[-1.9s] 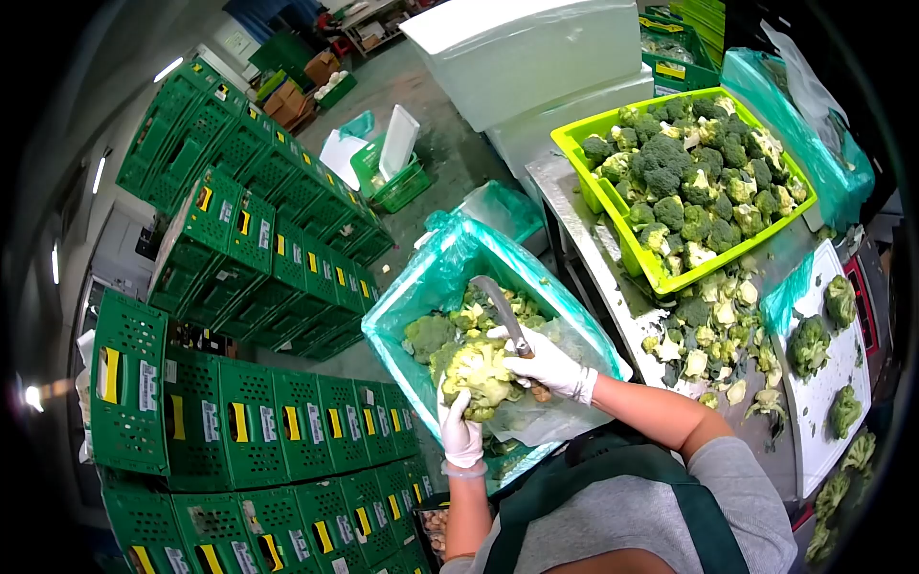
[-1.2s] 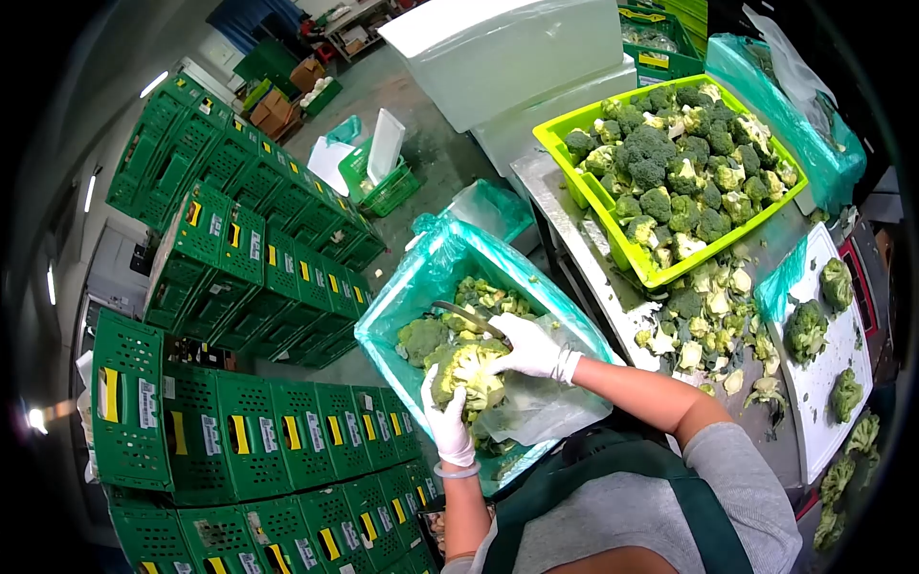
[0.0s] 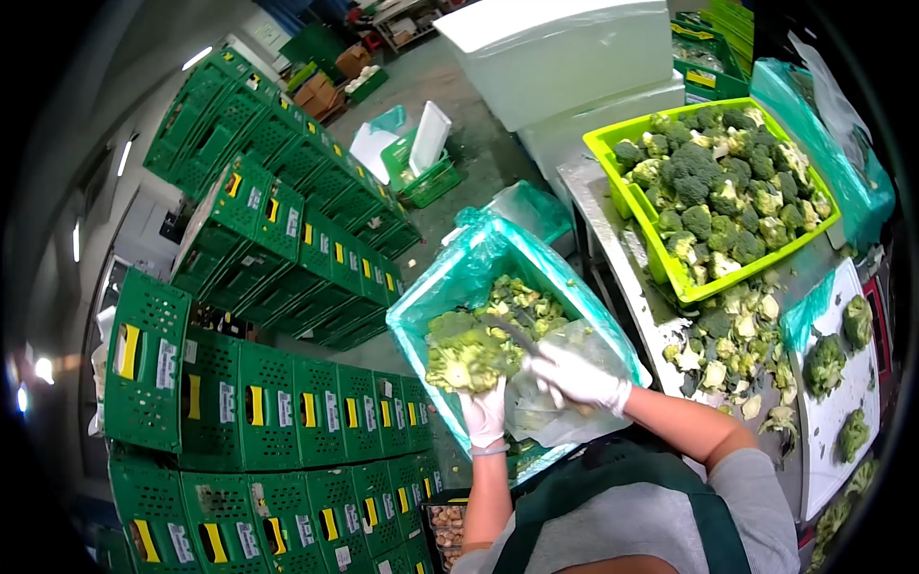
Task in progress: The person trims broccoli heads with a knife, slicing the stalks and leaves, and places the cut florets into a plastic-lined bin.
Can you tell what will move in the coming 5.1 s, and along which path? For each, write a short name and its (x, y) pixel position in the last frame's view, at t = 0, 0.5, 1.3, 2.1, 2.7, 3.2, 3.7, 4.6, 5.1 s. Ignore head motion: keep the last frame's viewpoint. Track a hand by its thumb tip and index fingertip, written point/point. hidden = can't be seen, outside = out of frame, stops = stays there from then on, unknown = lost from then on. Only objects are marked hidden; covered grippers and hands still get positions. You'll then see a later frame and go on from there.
curved knife with wooden handle: (536, 352) (515, 396) (542, 381) (713, 390) (801, 385) (626, 375) (635, 379) (624, 381) (624, 393)
clear plastic bag: (567, 395) (567, 395) (567, 395) (567, 395) (567, 395) (544, 352) (443, 264) (489, 303) (489, 303)
left hand: (453, 384)/(464, 360) (464, 375)/(462, 358) (438, 387)/(417, 373) unknown
right hand: (530, 365)/(530, 371) (510, 389)/(506, 402) (538, 391)/(538, 401) unknown

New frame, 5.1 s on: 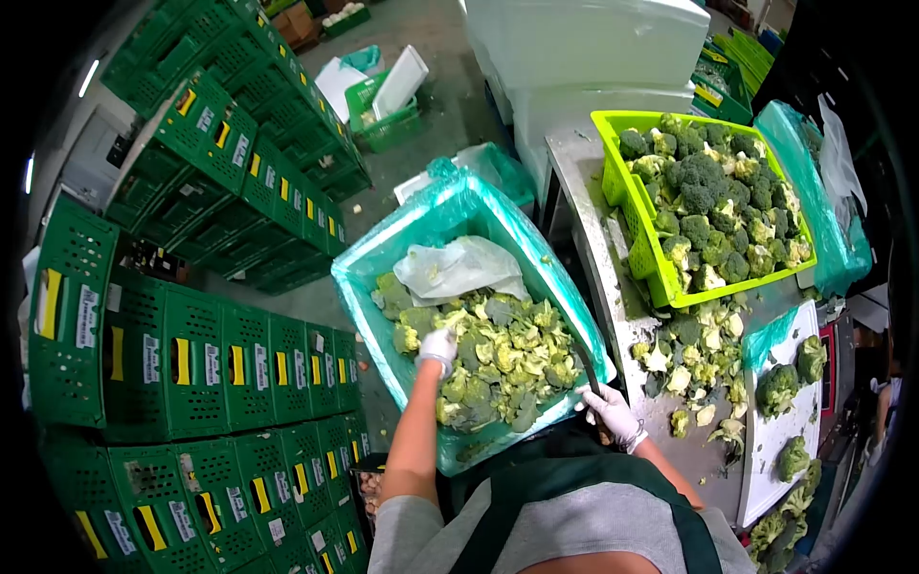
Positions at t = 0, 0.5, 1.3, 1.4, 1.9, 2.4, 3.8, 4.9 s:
curved knife with wooden handle: (593, 386) (607, 399) (523, 336) (519, 342) (525, 346) (531, 350) (474, 384) (523, 325)
broccoli head: hidden (429, 337) (445, 338) (455, 341) (446, 357) (443, 375) (448, 378) (436, 372)
left hand: (458, 341)/(452, 333) (481, 361)/(456, 342) (411, 375)/(415, 345) (428, 383)/(418, 348) (465, 399)/(420, 372) (457, 411)/(414, 378) (442, 392)/(431, 374) (447, 399)/(388, 370)
right hand: (586, 394)/(578, 393) (600, 409)/(593, 409) (515, 353)/(502, 337) (501, 357)/(492, 345) (489, 399)/(483, 376) (509, 366)/(502, 344) (494, 381)/(488, 374) (515, 335)/(515, 331)

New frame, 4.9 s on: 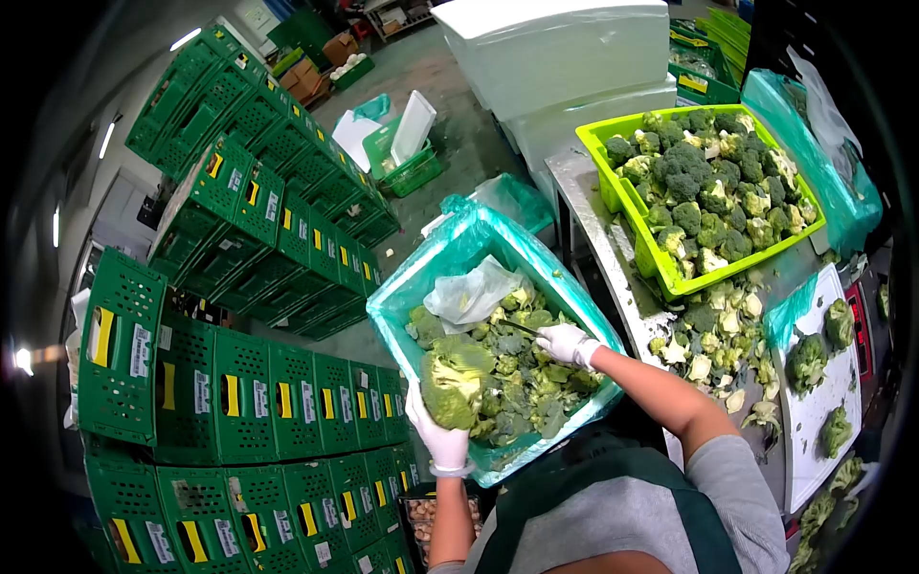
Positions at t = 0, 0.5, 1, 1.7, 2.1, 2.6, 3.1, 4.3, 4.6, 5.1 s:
curved knife with wooden handle: (538, 334) (525, 380) (535, 368) (509, 315) (525, 392) (533, 380) (529, 385) (548, 338) (536, 341) (523, 376)
broccoli head: (457, 380) (466, 384) (457, 373) (486, 379) (464, 367) (455, 361) (448, 368) (458, 359) (486, 354) (457, 366)
left hand: (469, 404)/(414, 381) (471, 405)/(427, 378) (452, 398)/(437, 377) (468, 396)/(458, 377) (458, 389)/(448, 373) (439, 380)/(423, 365) (434, 377)/(416, 366) (429, 379)/(421, 363) (462, 385)/(443, 359) (431, 381)/(439, 361)
right hand: (531, 344)/(533, 342) (530, 387)/(538, 385) (524, 373)/(518, 383) (505, 342)/(498, 324) (525, 393)/(523, 409) (527, 381)/(530, 398) (526, 395)/(529, 411) (526, 350)/(534, 319) (509, 354)/(507, 340) (518, 379)/(522, 394)

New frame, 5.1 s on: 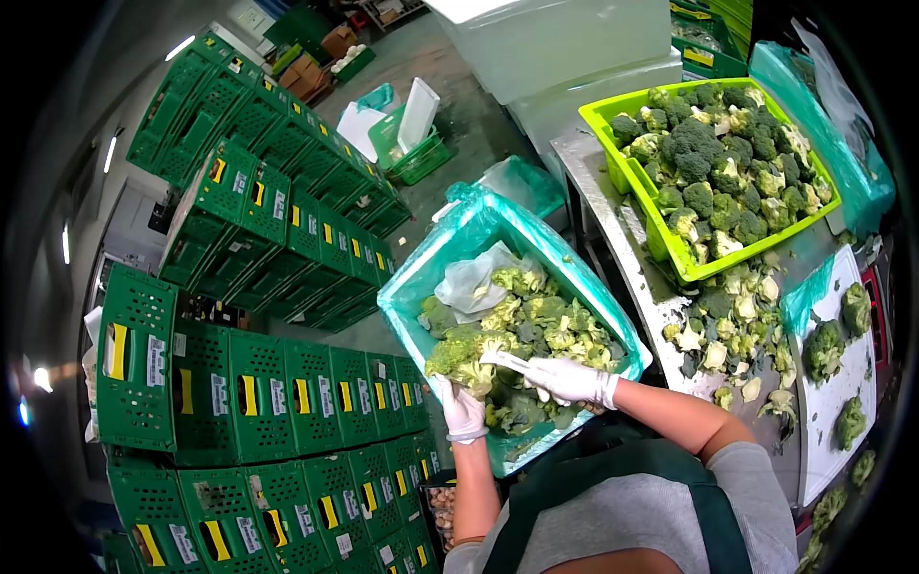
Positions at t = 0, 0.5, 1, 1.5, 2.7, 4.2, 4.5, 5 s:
curved knife with wooden handle: (531, 369) (533, 397) (513, 390) (516, 397) (528, 335) (536, 296) (500, 396) (682, 410)
broccoli head: (467, 359) (428, 349) (456, 343) (454, 334) (489, 359) (485, 400) (491, 403) (506, 389)
left hand: (440, 375)/(449, 354) (410, 375)/(409, 363) (451, 370)/(454, 353) (444, 359)/(447, 341) (487, 386)/(442, 354) (467, 399)/(478, 381) (479, 405)/(485, 388) (518, 403)/(480, 369)
right hand: (526, 372)/(532, 387) (526, 398)/(530, 418) (502, 378)/(501, 401) (505, 381)/(503, 403) (508, 352)/(510, 345) (517, 314)/(516, 296) (521, 388)/(507, 378) (533, 396)/(533, 361)

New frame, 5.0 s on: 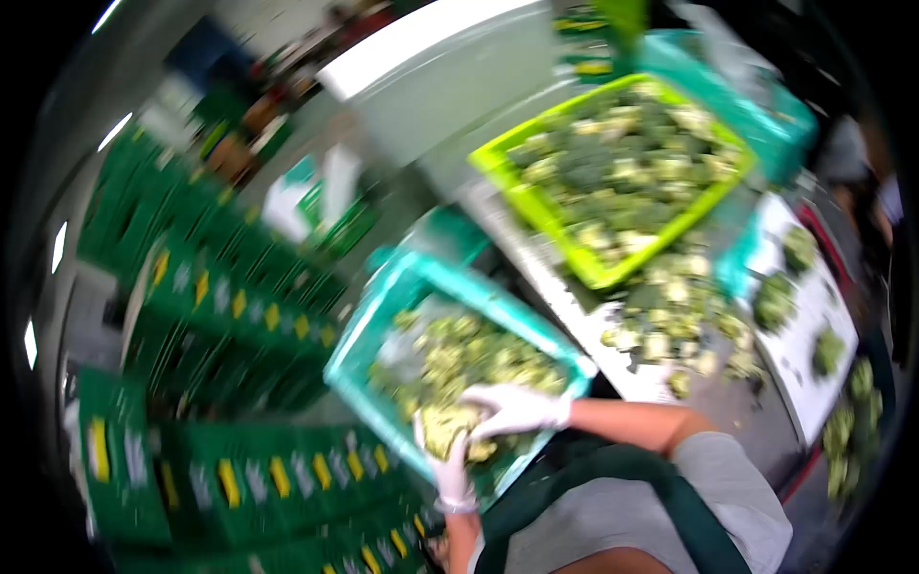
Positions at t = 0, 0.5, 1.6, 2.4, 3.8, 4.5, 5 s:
curved knife with wooden handle: (630, 404) (753, 358) (572, 380) (594, 368) (564, 371) (573, 374) (510, 368)
broccoli head: (449, 428) (775, 307) hidden hidden hidden hidden hidden
broccoli head: hidden hidden hidden hidden hidden (445, 419) (423, 411)
left hand: (464, 438)/(423, 415) (548, 381)/(535, 348) (494, 465)/(478, 451) (433, 372)/(414, 355) (467, 444)/(457, 437) (455, 430)/(438, 422) (392, 439)/(390, 412)
right hand: (474, 429)/(469, 398) (780, 322)/(767, 320) (570, 398)/(562, 396) (592, 388)/(587, 384) (564, 388)/(561, 386) (568, 383)/(565, 381) (510, 385)/(503, 384)

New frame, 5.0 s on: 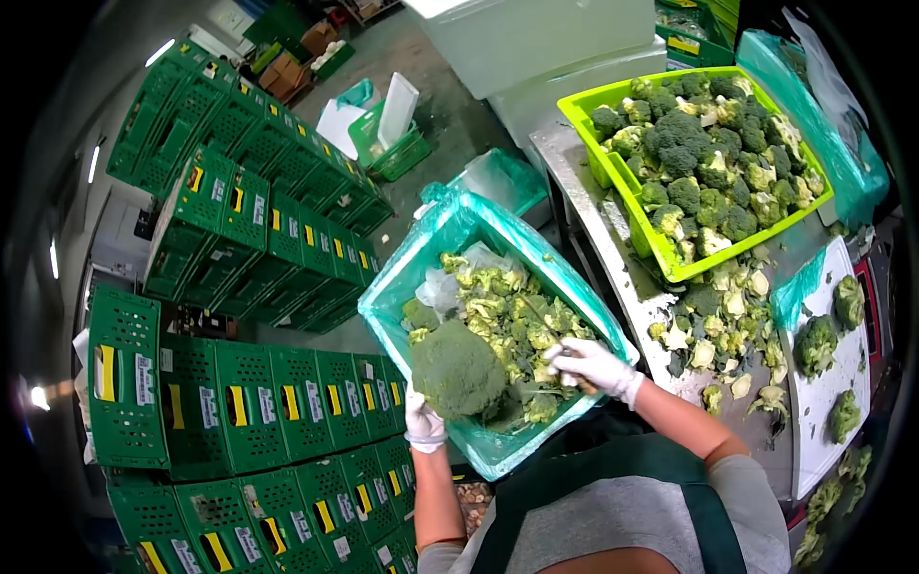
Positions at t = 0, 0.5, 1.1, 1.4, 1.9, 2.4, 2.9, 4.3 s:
curved knife with wooden handle: (559, 343) (532, 355) (519, 378) (513, 388) (569, 330) (548, 335) (524, 340) (530, 384)
broccoli head: (458, 370) (478, 367) (483, 391) (497, 393) (432, 403) (446, 400) (479, 370) (471, 375)
left hand: (420, 396)/(422, 364) (465, 404)/(439, 376) (467, 400)/(481, 383) (472, 406)/(480, 387) (440, 430)/(404, 394) (459, 428)/(411, 382) (491, 405)/(453, 370) (473, 389)/(436, 371)
right hand: (556, 362)/(548, 358) (512, 381)/(511, 343) (515, 420)/(501, 414) (529, 380)/(525, 372) (558, 351)/(566, 335) (561, 349)/(571, 343) (518, 373)/(513, 338) (546, 390)/(549, 377)

